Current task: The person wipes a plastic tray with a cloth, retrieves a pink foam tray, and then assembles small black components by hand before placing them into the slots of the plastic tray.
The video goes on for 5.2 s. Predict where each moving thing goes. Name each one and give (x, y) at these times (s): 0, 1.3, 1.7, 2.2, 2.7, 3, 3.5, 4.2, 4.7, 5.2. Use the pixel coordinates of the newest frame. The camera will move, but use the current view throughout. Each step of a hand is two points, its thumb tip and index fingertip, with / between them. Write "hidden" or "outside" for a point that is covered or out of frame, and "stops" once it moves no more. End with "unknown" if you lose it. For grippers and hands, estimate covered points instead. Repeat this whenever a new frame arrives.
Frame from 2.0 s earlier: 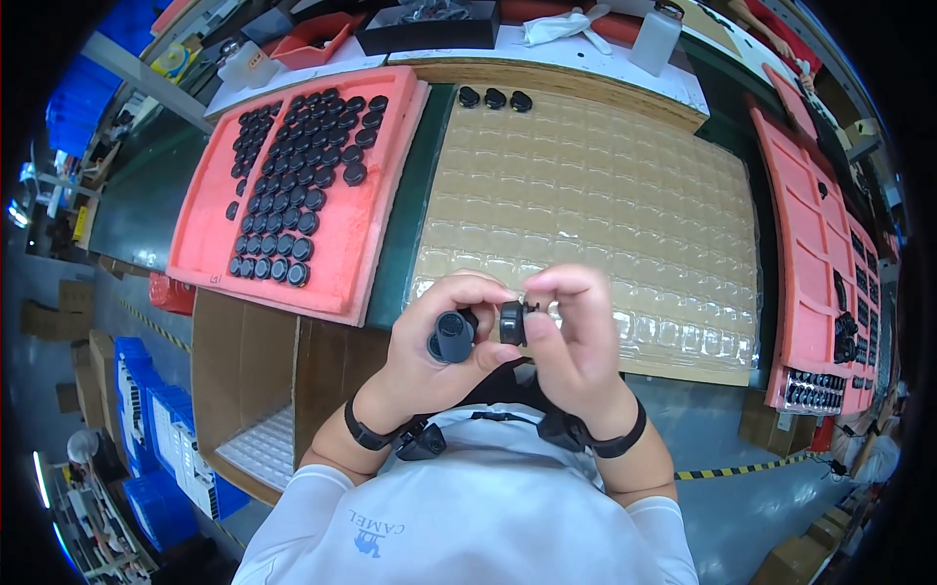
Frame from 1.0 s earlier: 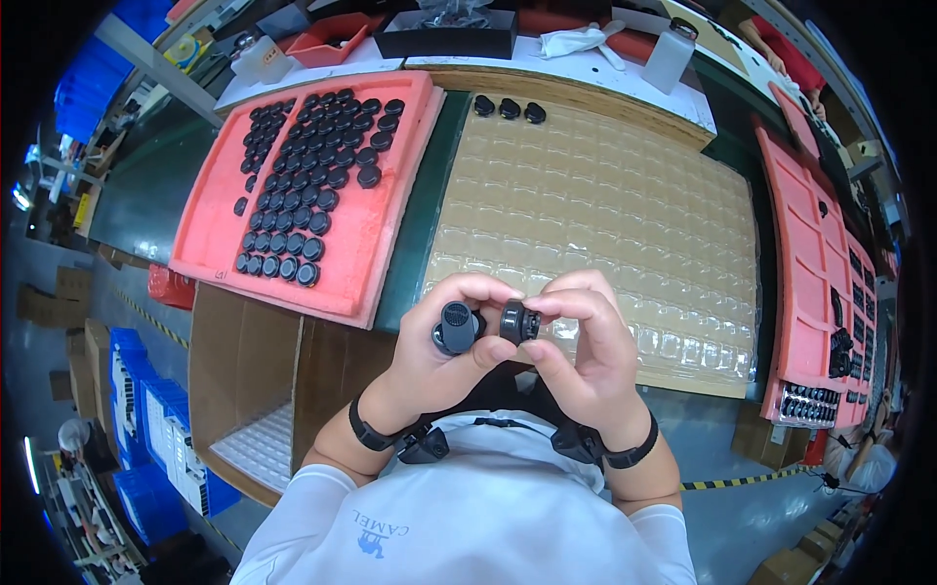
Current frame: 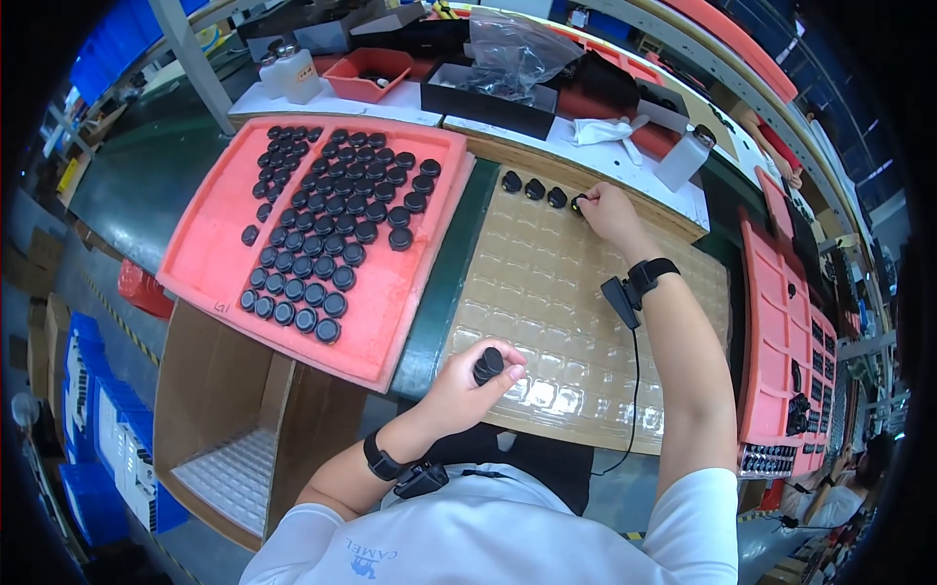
stack of black oval plates: (488, 366) (386, 410) (338, 394) (431, 398) (504, 418) (504, 406) (510, 419) (506, 421) (499, 418) (501, 403)
round black component: (335, 304) (335, 304) (365, 325) (486, 399) (556, 406) (553, 400) (557, 403) (556, 405) (547, 404) (547, 394)
black oval plate with logo: hidden (352, 295) (379, 320) (499, 400) (577, 406) (599, 397) (566, 403) (570, 403) (563, 405) (563, 398)
left hand: (517, 370)/(519, 361) (418, 411)/(425, 411) (374, 394)/(383, 385) (485, 417)/(484, 377) (555, 428)/(548, 387) (554, 420)/(548, 378) (552, 418)/(558, 381) (550, 422)/(557, 385) (546, 424)/(549, 383) (548, 411)/(545, 372)
right hand: (582, 203)/(590, 201) (361, 306)/(355, 290) (388, 333)/(378, 308) (516, 404)/(509, 382) (595, 396)/(568, 379) (621, 384)/(589, 377) (578, 395)/(570, 373) (587, 399)/(574, 377) (572, 407)/(569, 378) (558, 412)/(570, 385)

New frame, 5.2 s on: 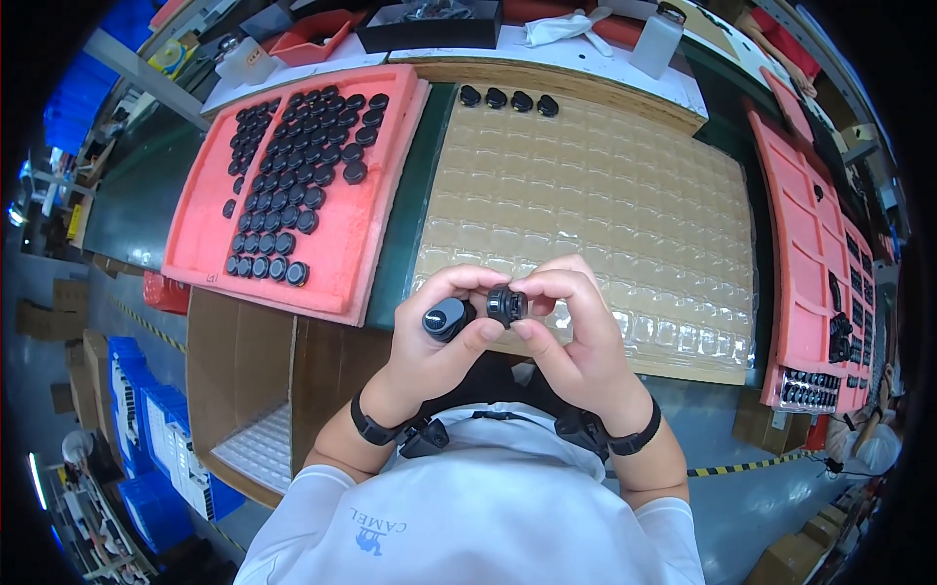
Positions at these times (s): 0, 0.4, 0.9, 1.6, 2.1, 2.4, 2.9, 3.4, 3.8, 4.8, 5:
stack of black oval plates: (447, 319) (464, 286) (469, 296) (443, 301) (399, 348) (381, 366) (378, 323) (465, 307) (481, 333) (467, 347) (464, 347)
round black component: (504, 304) (560, 179) (577, 113) stops
round black component: (297, 273) (297, 273) (297, 273) (297, 273) (297, 273) (299, 275) (428, 302) (523, 305) (538, 311) (528, 328) (526, 327)
black oval plate with logo: (518, 306) (568, 175) hidden hidden hidden hidden hidden hidden hidden hidden hidden
black oval plate with logo: hidden hidden hidden hidden (325, 261) (303, 269) (440, 300) (581, 295) (555, 311) (557, 323) (558, 325)
left hand: (503, 323)/(499, 279) (504, 286)/(505, 263) (506, 296)/(510, 281) (476, 299)/(479, 282) (429, 352)/(434, 351) (408, 372)/(403, 376) (426, 327)/(422, 274) (519, 326)/(527, 285) (537, 335)/(535, 283) (526, 354)/(525, 299) unknown
right hand: (518, 325)/(523, 288) (568, 185)/(571, 172) (576, 114)/(586, 111) (436, 291)/(414, 272) (332, 270)/(328, 251) (307, 274)/(301, 257) (454, 312)/(436, 282) (611, 280)/(564, 273) (581, 311)/(579, 271) (543, 327)/(545, 294) (549, 331)/(547, 295)

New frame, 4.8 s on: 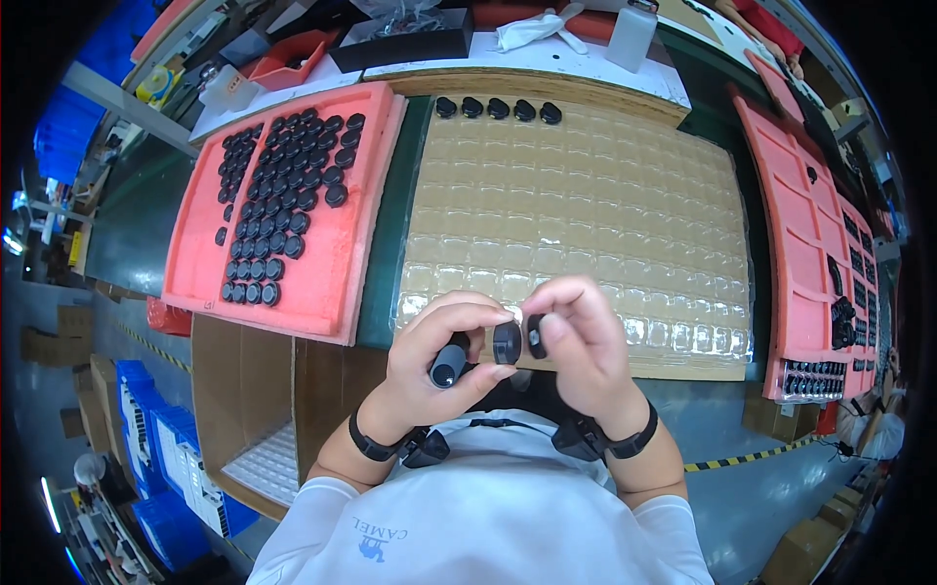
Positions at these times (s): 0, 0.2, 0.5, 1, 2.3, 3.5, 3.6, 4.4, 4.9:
stack of black oval plates: (448, 364) (445, 365) (440, 365) (449, 319) (446, 318) (386, 330) (391, 331) (512, 318) (448, 342)
round black component: (507, 342) (504, 342) (499, 341) (502, 305) (574, 117) stops
round black component: (269, 294) (269, 294) (269, 294) (269, 294) (269, 294) (357, 293) (361, 304) (520, 355) (507, 335)
black oval plate with logo: (536, 336) (536, 338) (517, 338) (520, 305) hidden hidden hidden hidden hidden
black oval plate with logo: hidden hidden hidden hidden hidden (382, 280) (390, 291) (568, 320) (570, 327)
right hand: (521, 341)/(521, 308) (527, 346)/(524, 308) (515, 363)/(527, 313) (528, 317)/(525, 286) (449, 290)/(426, 277) (396, 285)/(368, 262) (414, 299)/(381, 277) (560, 333)/(563, 302) (600, 319)/(554, 299)

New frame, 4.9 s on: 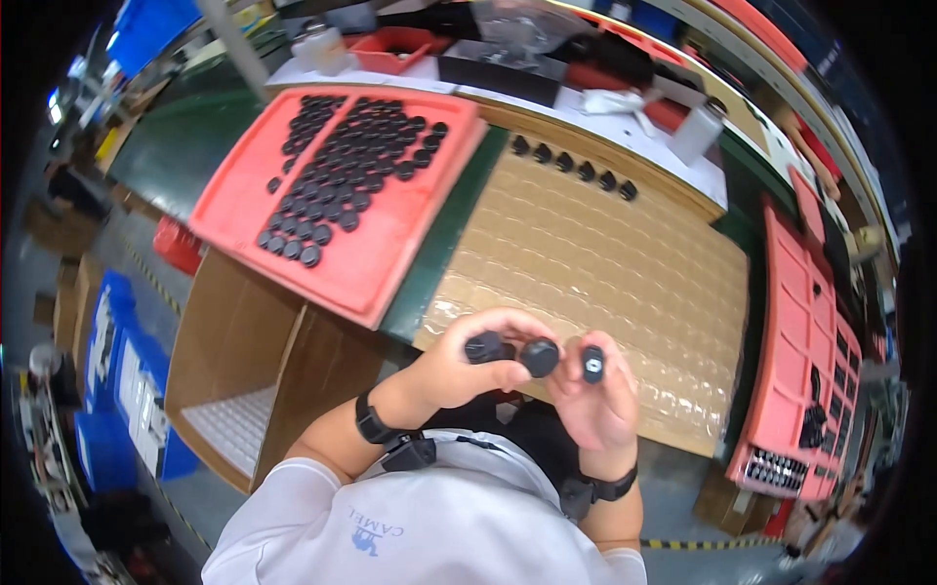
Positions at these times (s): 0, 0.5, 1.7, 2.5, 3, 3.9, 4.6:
stack of black oval plates: (486, 348) (481, 369) (472, 377) (467, 376) (470, 378) (473, 390) (466, 382)
black oval plate with logo: (591, 364) (554, 362) (555, 372) (565, 366) (551, 365) (550, 372) (546, 363)
left hand: (532, 381)/(551, 342) (536, 386)/(536, 337) (530, 393)/(531, 347) (525, 387)/(529, 340) (526, 387)/(531, 339) (521, 387)/(537, 347) (527, 388)/(526, 342)
right hand: (618, 363)/(585, 337) (570, 374)/(577, 340) (574, 366)/(566, 340) (569, 368)/(558, 340) (567, 364)/(552, 338) (570, 378)/(576, 350) (534, 386)/(560, 340)

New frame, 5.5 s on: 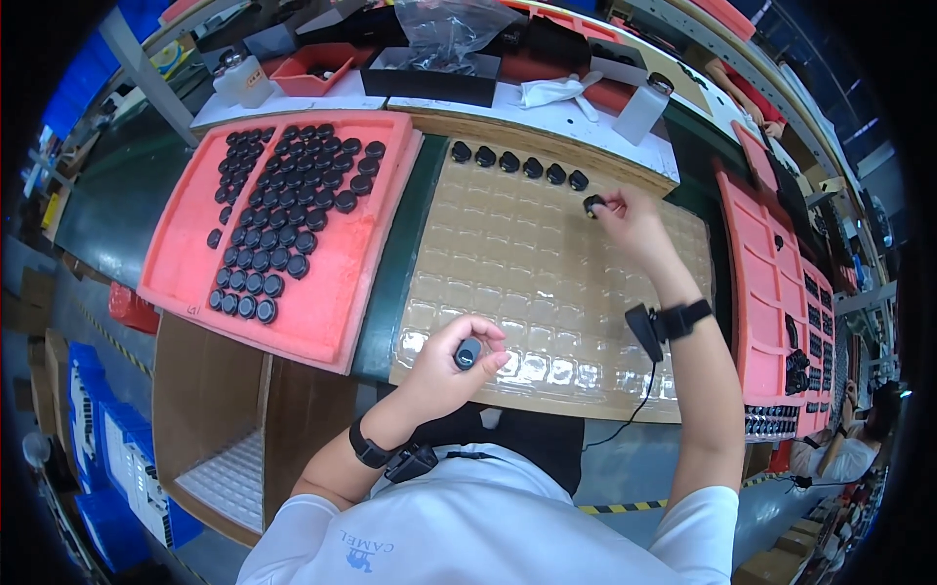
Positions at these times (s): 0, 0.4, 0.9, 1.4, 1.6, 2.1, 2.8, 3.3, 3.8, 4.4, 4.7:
stack of black oval plates: (467, 352) (463, 356) (464, 348) (414, 367) (368, 382) (288, 403) (393, 386) (468, 378) (475, 381) (470, 389) (462, 374)
round black component: (593, 206) (597, 185) stops
round black component: (266, 310) (266, 310) (266, 310) (266, 310) (266, 310) (265, 312) (443, 397) (519, 390) (525, 393) (528, 391) (515, 383)
black oval plate with logo: hidden hidden hidden hidden (357, 361) (272, 307) (457, 398) (518, 396) (530, 399) (536, 391) (586, 369)
left hand: (505, 358)/(498, 338) (498, 359)/(495, 345) (498, 353)/(495, 338) (441, 382)/(451, 368) (402, 390)/(410, 378) (316, 397)/(314, 389) (422, 400)/(458, 366) (492, 399)/(518, 353) (502, 406)/(518, 353) (514, 401)/(510, 352) (492, 392)/(509, 355)
right hand: (596, 209)/(604, 202) (600, 186)/(609, 185) (592, 186)/(599, 173) (427, 370)/(394, 354) (371, 369)/(356, 351) (283, 309)/(275, 294) (466, 411)/(458, 384) (536, 435)/(552, 378) (534, 401)/(532, 373) (537, 406)/(537, 373) (611, 361)/(571, 346)

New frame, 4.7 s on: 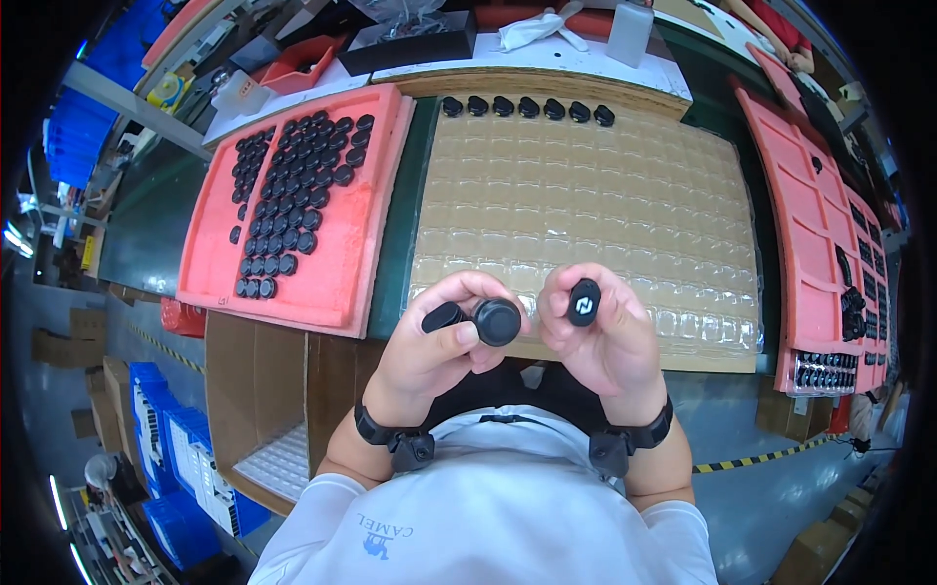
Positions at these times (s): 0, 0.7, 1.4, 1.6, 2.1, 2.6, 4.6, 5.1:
stack of black oval plates: (442, 317) (435, 341) (439, 328) (457, 293) (461, 282) (462, 284) hidden (469, 292)
round black component: (496, 322) (491, 338) (490, 328) (505, 285) (502, 276) (501, 281) hidden (511, 281)
black oval plate with logo: (583, 303) (582, 312) (570, 303) (566, 277) (572, 266) (560, 260) (565, 259) (557, 273)
left hand: (469, 333)/(500, 295) (482, 362)/(490, 299) (467, 346)/(493, 294) (486, 295)/(502, 264) (484, 284)/(500, 258) (482, 287)/(500, 263) unknown
right hand: (612, 291)/(563, 276) (617, 296)/(569, 277) (606, 291)/(560, 269) (592, 267)/(562, 244) (575, 263)/(569, 241) (558, 276)/(556, 235) (566, 275)/(563, 231) (556, 290)/(552, 243)

